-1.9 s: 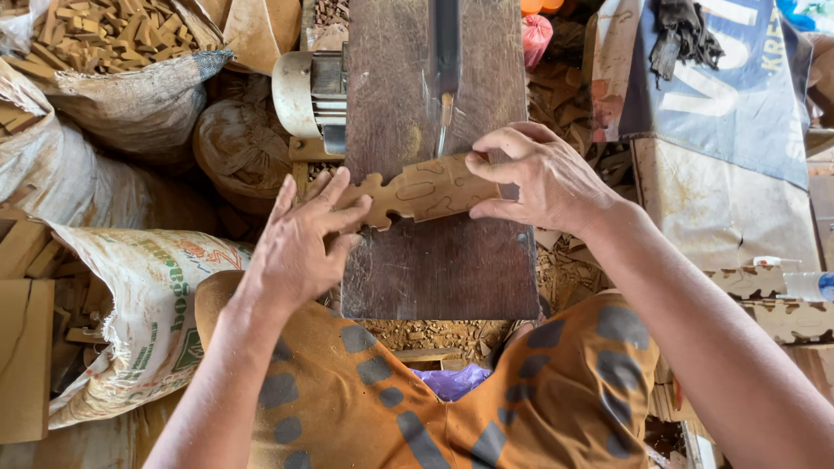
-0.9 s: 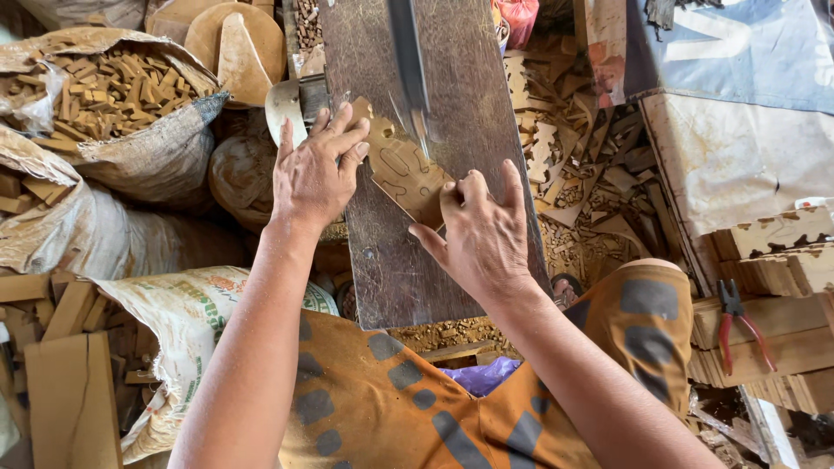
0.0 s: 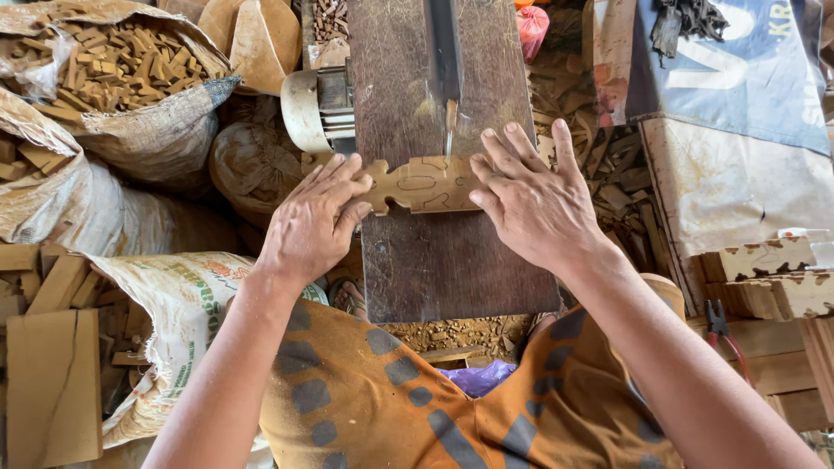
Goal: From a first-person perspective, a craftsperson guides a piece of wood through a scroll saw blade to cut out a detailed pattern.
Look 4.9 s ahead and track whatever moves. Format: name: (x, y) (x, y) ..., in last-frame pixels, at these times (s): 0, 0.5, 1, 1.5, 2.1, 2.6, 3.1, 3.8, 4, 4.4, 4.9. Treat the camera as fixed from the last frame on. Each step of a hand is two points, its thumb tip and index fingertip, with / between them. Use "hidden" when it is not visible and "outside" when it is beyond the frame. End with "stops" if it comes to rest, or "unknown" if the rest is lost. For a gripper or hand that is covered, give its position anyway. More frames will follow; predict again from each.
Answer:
patterned wooden workpiece: (422, 184) (432, 195) (453, 196) (461, 190) (472, 183) (477, 183) (468, 177) (476, 171) (476, 170) (474, 169) (467, 175)
left hand: (373, 205)/(368, 183) (380, 256)/(378, 233) (454, 283)/(437, 256) (495, 274)/(469, 251) (533, 247)/(499, 240) (425, 127)/(414, 115) (427, 130)/(417, 127) (428, 120)/(417, 123) (430, 118)/(421, 120) (427, 112)/(424, 113) (431, 124)/(437, 117)
right hand: (468, 191)/(476, 164) (467, 161)/(464, 141) (444, 146)/(442, 127) (446, 143)/(427, 126) (435, 141)/(423, 116) (430, 136)/(438, 69) (480, 248)/(514, 193) (502, 248)/(515, 180) (503, 244)/(513, 180) (485, 249)/(508, 192) (447, 254)/(496, 207)

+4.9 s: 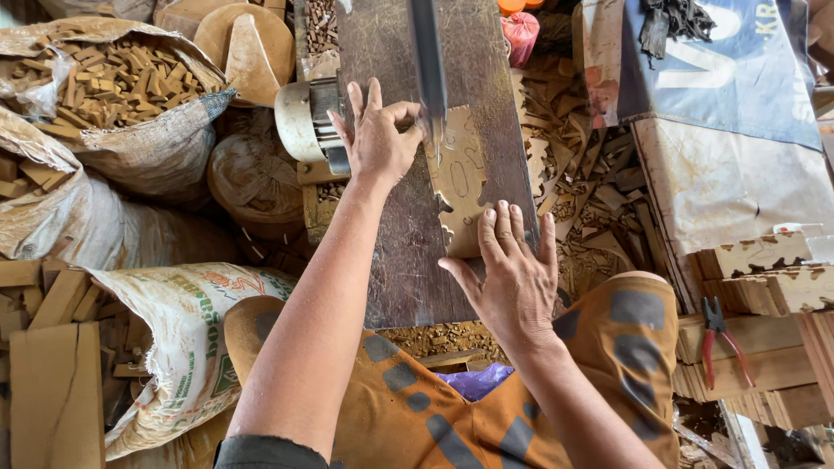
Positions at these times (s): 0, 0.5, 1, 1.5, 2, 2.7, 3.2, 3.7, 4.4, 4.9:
patterned wooden workpiece: (460, 180) (464, 174) (456, 163) (450, 155) (443, 153) (446, 139) (541, 171) (503, 190) (445, 219) (444, 206)
small wood offcut: hidden hidden hidden hidden hidden (421, 169) (324, 243) hidden hidden hidden
left hand: (423, 131)/(429, 124) (422, 130)/(427, 104) (439, 155)/(404, 113) (425, 170)/(399, 130) (420, 165)/(394, 131) (418, 159)/(387, 108) (324, 252)/(317, 237) (236, 407)/(223, 387) (420, 253)/(395, 199) (418, 237)/(394, 185)
right hand: (441, 258)/(488, 211) (459, 250)/(495, 201) (501, 228)/(502, 168) (516, 182)/(484, 127) (512, 172)/(478, 122) (502, 163)/(481, 108) (576, 229)/(574, 185) unknown

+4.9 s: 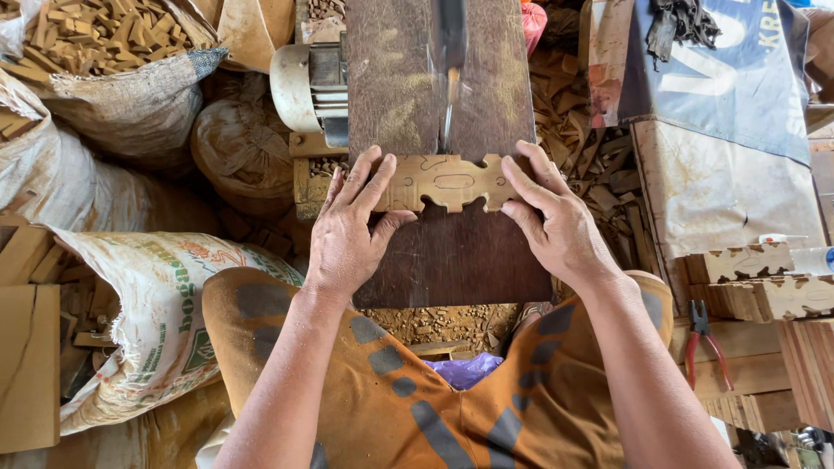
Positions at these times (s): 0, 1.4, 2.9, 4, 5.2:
patterned wooden workpiece: (446, 182) (444, 174) (456, 165) (461, 151) (455, 147)
left hand: (416, 213)/(394, 156) (414, 205)/(393, 148) (430, 235)/(428, 183) (457, 215)/(450, 192) (429, 205)/(433, 175)
right hand: (503, 205)/(501, 161) (504, 197)/(503, 153) (512, 137)/(473, 105) (463, 110)/(451, 106) (460, 138)/(471, 83)

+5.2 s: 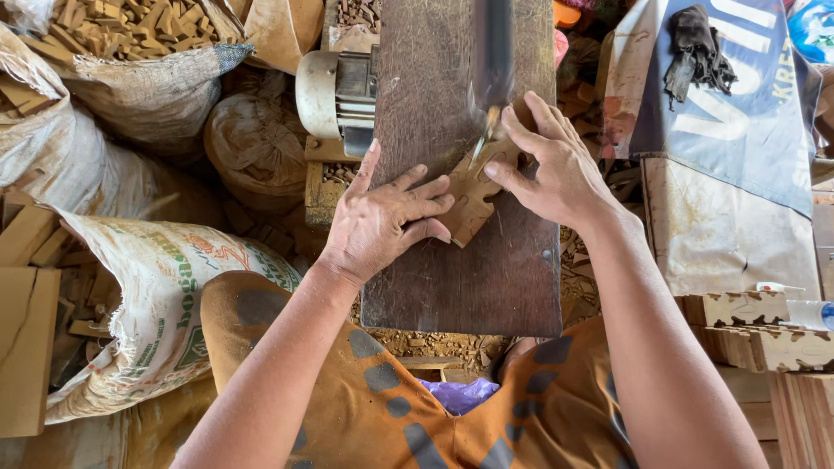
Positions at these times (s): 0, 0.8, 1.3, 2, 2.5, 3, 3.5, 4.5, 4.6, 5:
patterned wooden workpiece: (482, 176) (484, 169) (473, 152) (474, 148) (455, 151) (444, 159) (436, 175) (442, 171) (443, 171) (444, 155)
left hand: (450, 231)/(456, 200) (468, 229)/(461, 201) (495, 228)/(471, 201) (417, 140)/(463, 104) (410, 141)/(420, 126) (412, 176)/(392, 164) (424, 215)/(394, 203) (428, 219)/(413, 195) (425, 215)/(411, 192) (403, 183)/(405, 169)
right hand: (488, 168)/(504, 114) (493, 160)/(491, 107) (498, 181)/(501, 146) (451, 215)/(488, 181) (485, 211)/(493, 162) (497, 194)/(485, 152) (501, 173)/(478, 149) (506, 171)/(472, 150) (509, 174)/(475, 151) (506, 195)/(486, 154)

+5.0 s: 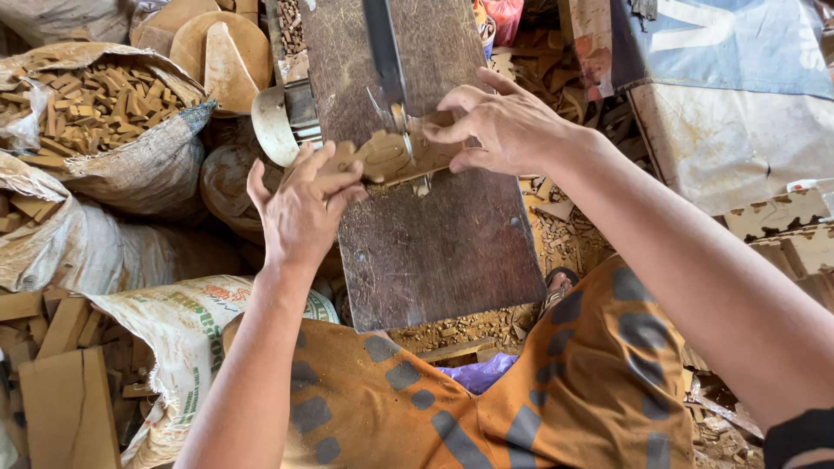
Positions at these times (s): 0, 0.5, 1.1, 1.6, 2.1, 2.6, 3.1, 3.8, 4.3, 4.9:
patterned wooden workpiece: (391, 154) (401, 142) (405, 137) (399, 127) (500, 149) (460, 280) (411, 247) (370, 216) (366, 211) (368, 209)
left hand: (360, 190)/(360, 177) (394, 143)/(374, 130) (403, 145)/(374, 120) (402, 138)/(368, 112) (404, 158)/(397, 144) (225, 397)/(229, 384) (259, 334)/(246, 311) (354, 245)/(315, 200) stops
right hand: (462, 174)/(432, 141) (447, 191)/(451, 154) (449, 184)/(447, 141) (447, 176)/(446, 131) (522, 223)/(549, 174) (520, 322)/(524, 280) (478, 277)/(468, 231) (436, 230)/(438, 188) (431, 223)/(435, 183) (435, 217)/(436, 179)

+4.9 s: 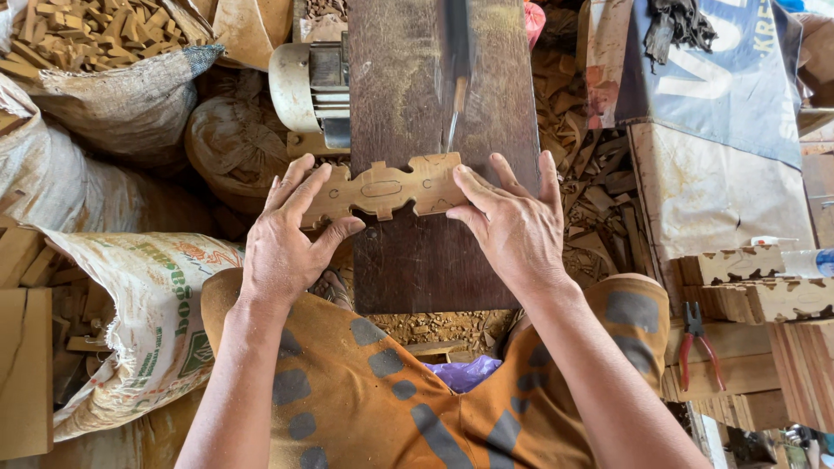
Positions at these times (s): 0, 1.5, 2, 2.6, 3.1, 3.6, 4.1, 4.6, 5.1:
patterned wooden workpiece: (384, 190) (457, 222) (476, 215) (479, 209) (479, 202) (490, 196) (502, 185) (507, 161) (489, 130)
left hand: (363, 219)/(326, 167) (441, 306)/(428, 250) (483, 301)/(465, 255) (485, 297)/(470, 250) (489, 290)/(472, 245) (522, 283)/(489, 239) (510, 256)/(486, 227) (436, 153)/(434, 151) (437, 154)/(426, 162)
right hand: (451, 210)/(458, 172) (505, 184)/(461, 138) (503, 169)/(458, 131) (499, 161)/(456, 124) (494, 156)/(454, 121) (437, 207)/(452, 112) (441, 197)/(446, 116) (463, 188)/(453, 128) (472, 163)/(471, 113)

